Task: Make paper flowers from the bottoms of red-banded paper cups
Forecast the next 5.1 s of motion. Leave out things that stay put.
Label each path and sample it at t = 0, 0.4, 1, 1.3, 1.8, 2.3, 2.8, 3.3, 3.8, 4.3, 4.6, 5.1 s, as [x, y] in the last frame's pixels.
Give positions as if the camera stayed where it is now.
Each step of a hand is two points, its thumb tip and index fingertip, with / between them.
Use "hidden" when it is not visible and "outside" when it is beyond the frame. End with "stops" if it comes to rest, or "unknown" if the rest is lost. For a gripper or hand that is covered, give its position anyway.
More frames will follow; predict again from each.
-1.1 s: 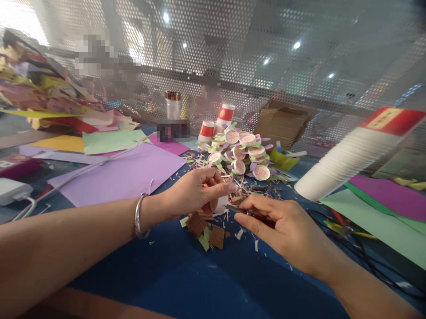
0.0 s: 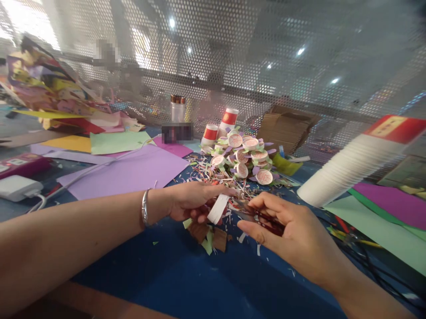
white paper cup bottom: [218, 208] [220, 221] [221, 223] [232, 212] [238, 209] [246, 209] [248, 212] [251, 212] [246, 212] stops
small dark red snips: [256, 214] [251, 225] [249, 220] [258, 207] [258, 204] [265, 198] [272, 202] [272, 203] [273, 201] [278, 209] [278, 210] [275, 202]
left hand: [242, 196]/[226, 211] [237, 214]/[228, 228] [239, 226]/[233, 232] [239, 199]/[241, 216] [249, 206]/[242, 209] [257, 204]/[240, 207] [256, 229]/[238, 214] [263, 242]/[241, 224] [260, 241]/[248, 226] [259, 253]/[253, 228] [258, 254]/[249, 228] [255, 248]/[250, 224]
right hand: [238, 221]/[244, 220] [237, 227]/[231, 217] [239, 219]/[232, 212] [249, 206]/[249, 208] [248, 204]/[253, 212] [251, 200]/[256, 205] [255, 201]/[261, 205] [254, 201]/[260, 205] [254, 201]/[257, 199] [256, 205]/[256, 198] [256, 207]/[255, 200] [258, 205]/[253, 197]

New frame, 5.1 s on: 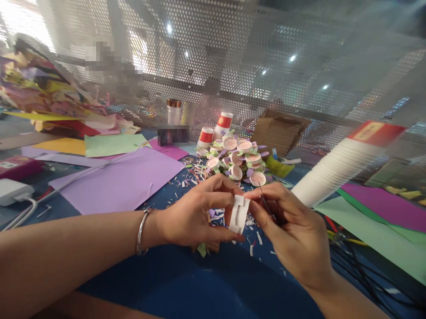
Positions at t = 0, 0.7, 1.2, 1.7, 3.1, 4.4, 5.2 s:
white paper cup bottom: [238, 214] [238, 213] [234, 220] [233, 202] [234, 214] [223, 227] [228, 222]
small dark red snips: [266, 203] [265, 201] [261, 208] [266, 204] [258, 209] [255, 218] [256, 206]
left hand: [246, 248]/[242, 224] [246, 249]/[237, 225] [241, 261]/[233, 230] [238, 222]/[233, 211] [244, 239]/[234, 217] [231, 232]/[223, 229] [234, 225]/[230, 227]
right hand: [250, 206]/[245, 198] [250, 203]/[247, 204] [244, 205]/[244, 205] [246, 205]/[247, 207] [240, 208]/[239, 205] [233, 216]/[238, 226] [240, 211]/[243, 217]

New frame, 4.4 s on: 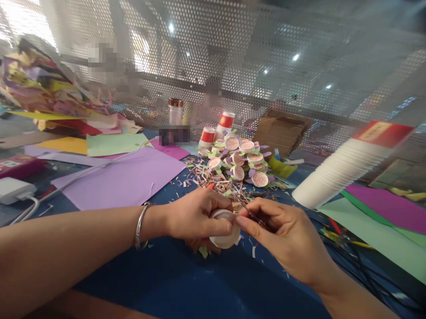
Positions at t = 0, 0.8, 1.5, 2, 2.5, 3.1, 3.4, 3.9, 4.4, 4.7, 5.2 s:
white paper cup bottom: [225, 229] [231, 223] [229, 212] [228, 210] [226, 211] [228, 214] [227, 213] [225, 210] [226, 213] [227, 212] [226, 207]
small dark red snips: [258, 220] [259, 207] [254, 211] [253, 213] [253, 215] [255, 218] [254, 217] [254, 215] [254, 219] [256, 217] [262, 207]
left hand: [233, 234]/[225, 230] [236, 226]/[232, 229] [242, 215]/[231, 219] [239, 218]/[232, 220] [239, 222]/[237, 222] [244, 224]/[235, 228] [241, 223]/[232, 225] [239, 220]/[229, 222] [236, 220]/[225, 225] [240, 221]/[222, 224] [241, 210]/[232, 213]
right hand: [236, 218]/[241, 228] [243, 212]/[246, 218] [241, 214]/[243, 219] [241, 216]/[248, 227] [241, 217]/[251, 230] [242, 218]/[254, 234] [243, 217]/[255, 234] [242, 218]/[252, 228] [241, 220]/[251, 232] [245, 214]/[253, 228] [246, 199]/[249, 213]

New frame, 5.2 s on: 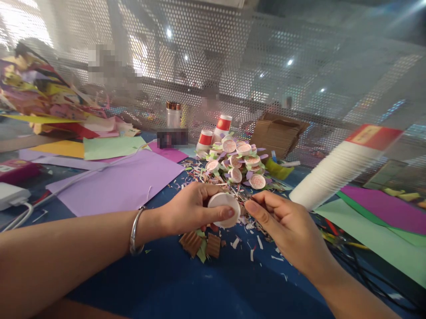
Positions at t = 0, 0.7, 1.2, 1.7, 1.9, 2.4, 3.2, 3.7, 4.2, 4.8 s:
white paper cup bottom: [224, 210] [224, 203] [228, 203] [224, 213] [227, 206] [229, 209] [232, 211] [235, 207] [231, 225] [225, 186]
small dark red snips: [260, 209] [263, 208] [257, 206] [249, 208] [251, 206] [254, 206] [256, 201] [257, 193] [257, 207] [247, 207]
left hand: [239, 213]/[229, 216] [239, 208]/[226, 204] [247, 212]/[227, 200] [239, 213]/[226, 201] [238, 204]/[222, 194] [239, 211]/[228, 198] [234, 205]/[222, 198] [233, 192]/[234, 197] [227, 225]/[221, 214] [232, 205]/[223, 177]
right hand: [244, 201]/[247, 216] [247, 201]/[246, 213] [238, 207]/[239, 206] [234, 208]/[233, 210] [236, 209]/[234, 205] [238, 207]/[237, 205] [241, 204]/[240, 206] [245, 200]/[244, 207] [240, 216]/[236, 215] [249, 199]/[239, 202]

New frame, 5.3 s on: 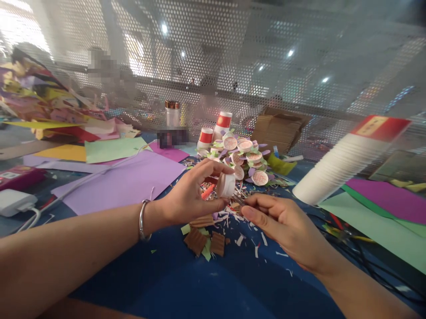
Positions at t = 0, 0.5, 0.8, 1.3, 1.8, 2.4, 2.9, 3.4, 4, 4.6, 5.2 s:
white paper cup bottom: [226, 185] [229, 189] [229, 189] [230, 190] [228, 188] [230, 194] [231, 195] [231, 195] [232, 192] [224, 191] [228, 221]
small dark red snips: [250, 206] [253, 209] [254, 210] [253, 211] [252, 211] [254, 215] [254, 213] [253, 215] [251, 207] [265, 200] [261, 210]
left hand: [228, 201]/[234, 176] [231, 205]/[239, 178] [233, 206]/[240, 177] [233, 206]/[242, 179] [229, 203]/[238, 179] [225, 208]/[236, 184] [231, 210]/[237, 186] [226, 209]/[236, 189] [221, 200]/[240, 195] [233, 195]/[229, 199] [238, 224]/[230, 227]
right hand: [239, 206]/[241, 220] [240, 207]/[247, 226] [241, 208]/[248, 227] [241, 210]/[255, 232] [240, 209]/[254, 231] [248, 203]/[255, 225] [248, 202]/[257, 225] [246, 205]/[259, 227] [245, 210]/[253, 230] [245, 204]/[251, 206] [236, 212]/[241, 217]

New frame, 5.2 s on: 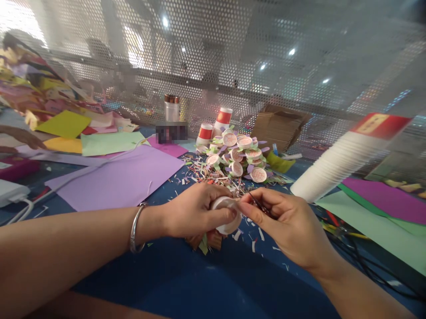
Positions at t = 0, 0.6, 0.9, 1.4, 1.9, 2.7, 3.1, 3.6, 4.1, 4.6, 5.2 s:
white paper cup bottom: [226, 215] [231, 216] [229, 197] [230, 201] stops
small dark red snips: [260, 205] [259, 196] [256, 199] [257, 202] [258, 208] [258, 207] [262, 204] [258, 199] [252, 201] [253, 205] [263, 204]
left hand: [236, 218]/[228, 221] [252, 218]/[236, 220] [241, 198]/[233, 200] [241, 205]/[237, 208] [238, 210]/[237, 213] [237, 207]/[231, 215] [240, 206]/[235, 211] [242, 204]/[235, 201] [238, 209]/[237, 211] [237, 208]/[234, 211] [238, 209]/[235, 208]
right hand: [235, 206]/[240, 211] [243, 200]/[246, 207] [250, 193]/[243, 198] [241, 203]/[247, 214] [243, 210]/[255, 224] [243, 208]/[255, 221] [245, 200]/[259, 217] [249, 189]/[247, 203] [240, 203]/[251, 218] [240, 206]/[259, 226] [246, 197]/[253, 215]

